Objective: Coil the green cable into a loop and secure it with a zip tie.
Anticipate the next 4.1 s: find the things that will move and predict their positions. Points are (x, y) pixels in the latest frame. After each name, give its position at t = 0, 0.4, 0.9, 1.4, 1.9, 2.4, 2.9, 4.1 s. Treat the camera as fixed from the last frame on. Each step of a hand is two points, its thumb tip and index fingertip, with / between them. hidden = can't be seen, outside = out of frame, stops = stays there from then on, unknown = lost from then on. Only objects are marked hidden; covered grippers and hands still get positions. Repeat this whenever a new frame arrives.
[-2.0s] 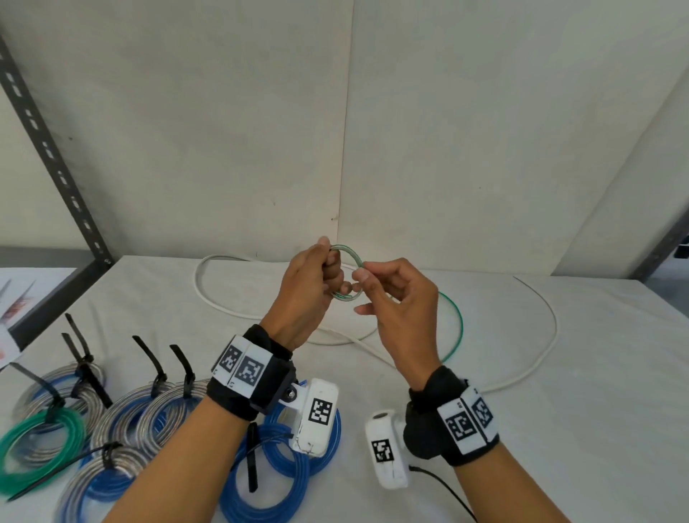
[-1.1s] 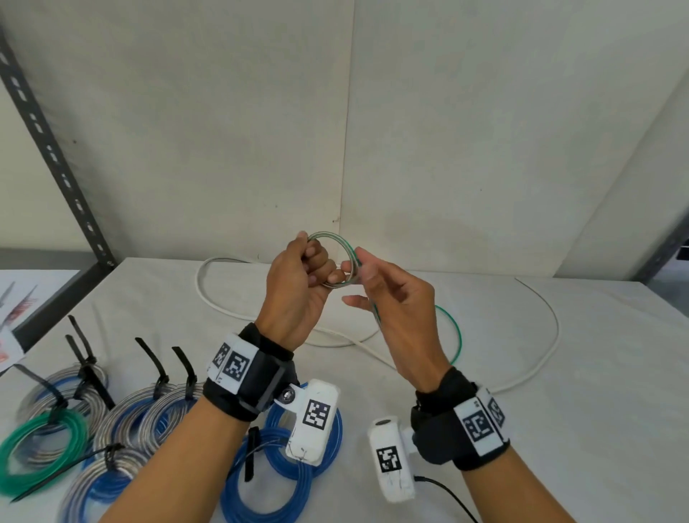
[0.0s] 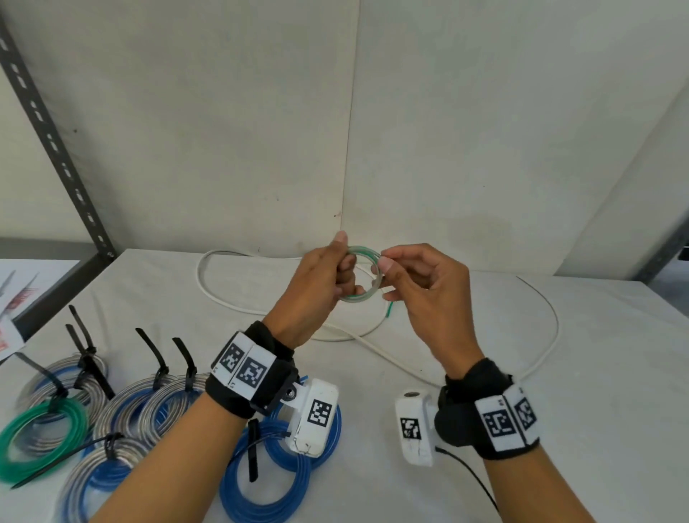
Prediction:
green cable: (361, 274) (362, 292) (345, 260) (353, 266) (370, 295) (356, 263) (367, 302) (357, 259)
left hand: (340, 231)/(340, 267) (345, 252)/(353, 287) (316, 228)/(324, 256) (324, 232)/(328, 259) (356, 250)/(351, 282) (318, 230)/(326, 258) (363, 248)/(357, 295) (325, 236)/(341, 260)
right hand: (386, 261)/(383, 255) (375, 275)/(367, 267) (368, 268)/(369, 252) (380, 263)/(379, 258) (382, 277)/(375, 265) (374, 267)/(380, 250) (377, 279)/(370, 263) (386, 262)/(391, 253)

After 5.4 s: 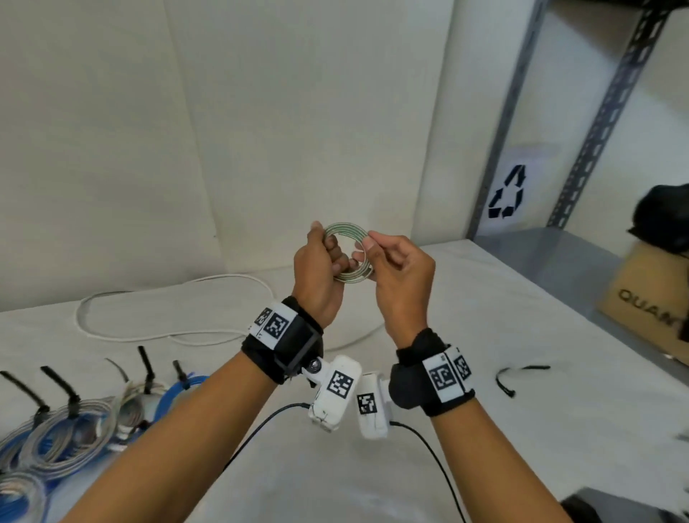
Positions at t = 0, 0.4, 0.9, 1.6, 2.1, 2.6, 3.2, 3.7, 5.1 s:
green cable: (348, 252) (391, 291) (399, 317) (360, 295) (266, 278) (233, 300) (222, 285) (221, 282) (238, 306)
white zip tie: hidden hidden hidden hidden (284, 260) (233, 268) (222, 260) (219, 272) (237, 293)
left hand: (324, 226)/(333, 247) (389, 259)/(392, 284) (406, 283)/(397, 306) (343, 267)/(340, 284) (240, 253)/(248, 269) (210, 267)/(215, 288) (187, 257)/(200, 266) (192, 251)/(208, 257) (218, 274)/(226, 290)
right hand: (369, 243)/(371, 237) (404, 270)/(401, 264) (528, 356)/(518, 346) (480, 310)/(487, 306) (258, 261)/(260, 251) (233, 265)/(228, 271) (219, 252)/(217, 248) (217, 268)/(209, 282) (240, 243)/(240, 238)

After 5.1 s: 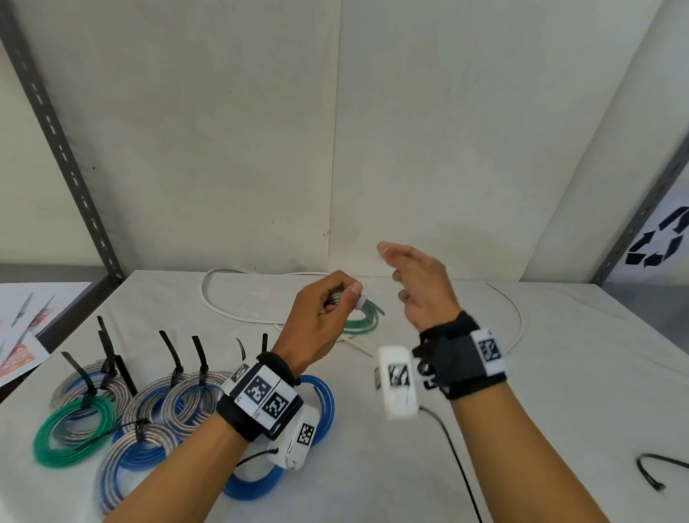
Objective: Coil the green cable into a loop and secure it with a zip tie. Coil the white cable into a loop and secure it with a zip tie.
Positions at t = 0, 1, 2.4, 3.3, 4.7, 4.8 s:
green cable: (358, 316) (338, 328) (314, 415) (326, 422) stops
white zip tie: (360, 302) (355, 312) (299, 401) (310, 414) stops
white cable: (347, 341) (347, 341) (347, 341) (347, 253) (382, 188) (387, 169)
left hand: (355, 283)/(358, 299) (337, 288)/(331, 305) (321, 326)/(316, 317) (320, 251)/(309, 269) (305, 236)/(285, 259) (287, 221)/(275, 247)
right hand: (377, 253)/(375, 248) (350, 278)/(342, 292) (303, 444)/(306, 415) (434, 230)/(435, 235) (464, 187)/(454, 183) (479, 194)/(470, 187)

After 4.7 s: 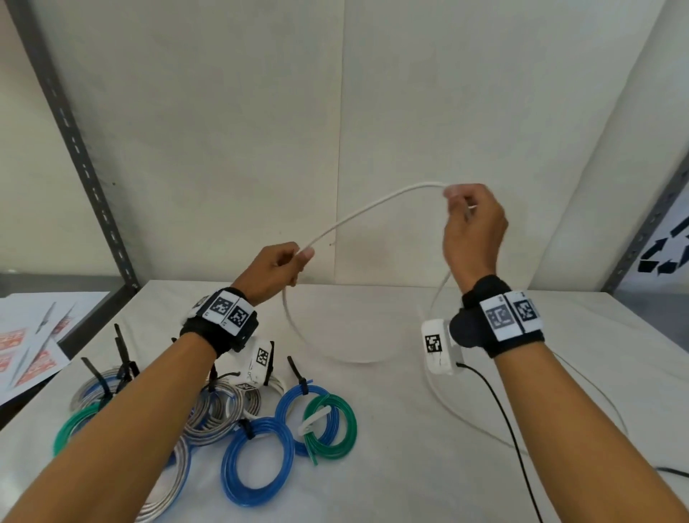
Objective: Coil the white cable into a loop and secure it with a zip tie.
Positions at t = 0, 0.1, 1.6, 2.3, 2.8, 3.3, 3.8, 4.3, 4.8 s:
white cable: (382, 201) (387, 182) (354, 263) (289, 254) (343, 255) (331, 249) (287, 251) (362, 273) (340, 259)
left hand: (309, 246)/(291, 269) (293, 232)/(281, 257) (337, 228)/(367, 244) (227, 172)/(237, 180) (330, 246)/(343, 275) (312, 228)/(331, 258) (261, 209)/(257, 226) (360, 245)/(374, 285) (311, 228)/(315, 244)
right hand: (463, 198)/(453, 194) (478, 205)/(469, 197) (348, 258)/(344, 254) (386, 332)/(384, 348) (376, 243)/(356, 248) (329, 281)/(340, 298) (415, 287)/(415, 326) (370, 269)/(359, 248) (342, 298)/(352, 306)

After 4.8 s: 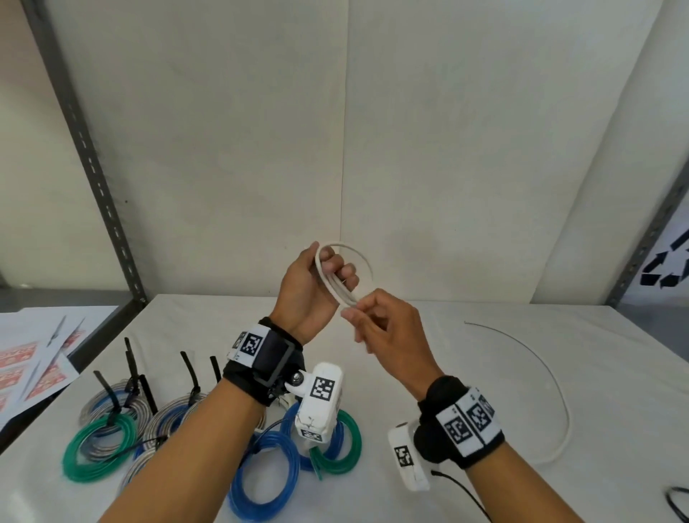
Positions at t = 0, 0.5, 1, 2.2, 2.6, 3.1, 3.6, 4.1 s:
white cable: (344, 275) (344, 309) (321, 286) (311, 287) (300, 291) (351, 301) (333, 302) (332, 297)
left hand: (316, 244)/(320, 260) (328, 262)/(316, 290) (286, 241)/(285, 266) (282, 246)/(279, 268) (280, 252)/(276, 274) (336, 271)/(339, 295) (305, 252)/(304, 284) (291, 255)/(298, 283)
right hand: (347, 312)/(356, 320) (361, 289)/(376, 267) (370, 307)/(370, 319) (375, 328)/(395, 349) (412, 319)/(442, 343) (326, 328)/(317, 318) (395, 330)/(387, 329) (377, 288)/(367, 277)

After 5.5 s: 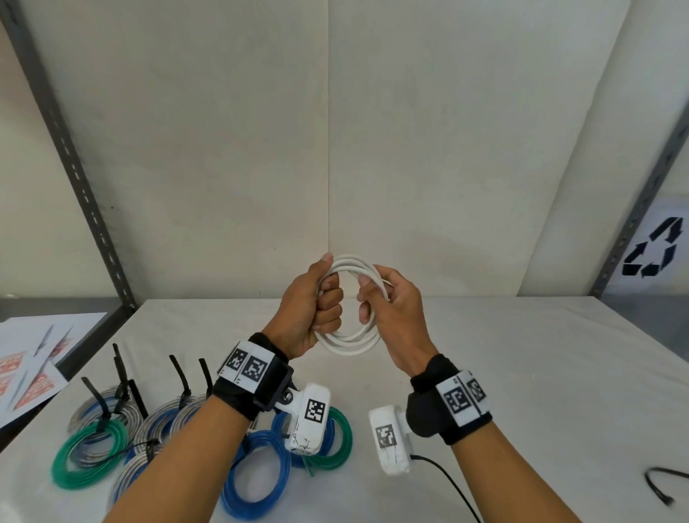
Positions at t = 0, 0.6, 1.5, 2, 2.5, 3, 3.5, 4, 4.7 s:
white cable: (350, 305) (422, 292) (480, 348) (433, 329) (396, 305) (374, 320) (359, 312) (359, 318) (368, 325)
black zip tie: (662, 474) (662, 474) (638, 466) (499, 353) (411, 315) (376, 294) (371, 296) (369, 299) (379, 311)
left hand: (330, 254)/(326, 289) (389, 273)/(411, 301) (467, 296)/(459, 316) (417, 282)/(414, 296) (387, 284)/(381, 285) (365, 269)/(378, 288) (353, 260)/(364, 277) (354, 266)/(363, 285) (370, 286)/(370, 298)
right hand: (364, 278)/(363, 270) (452, 277)/(449, 275) (640, 451)/(636, 423) (478, 342)/(474, 340) (395, 317)/(392, 318) (388, 308)/(376, 298) (379, 276)/(373, 300) (376, 279)/(370, 300) (380, 278)/(375, 286)

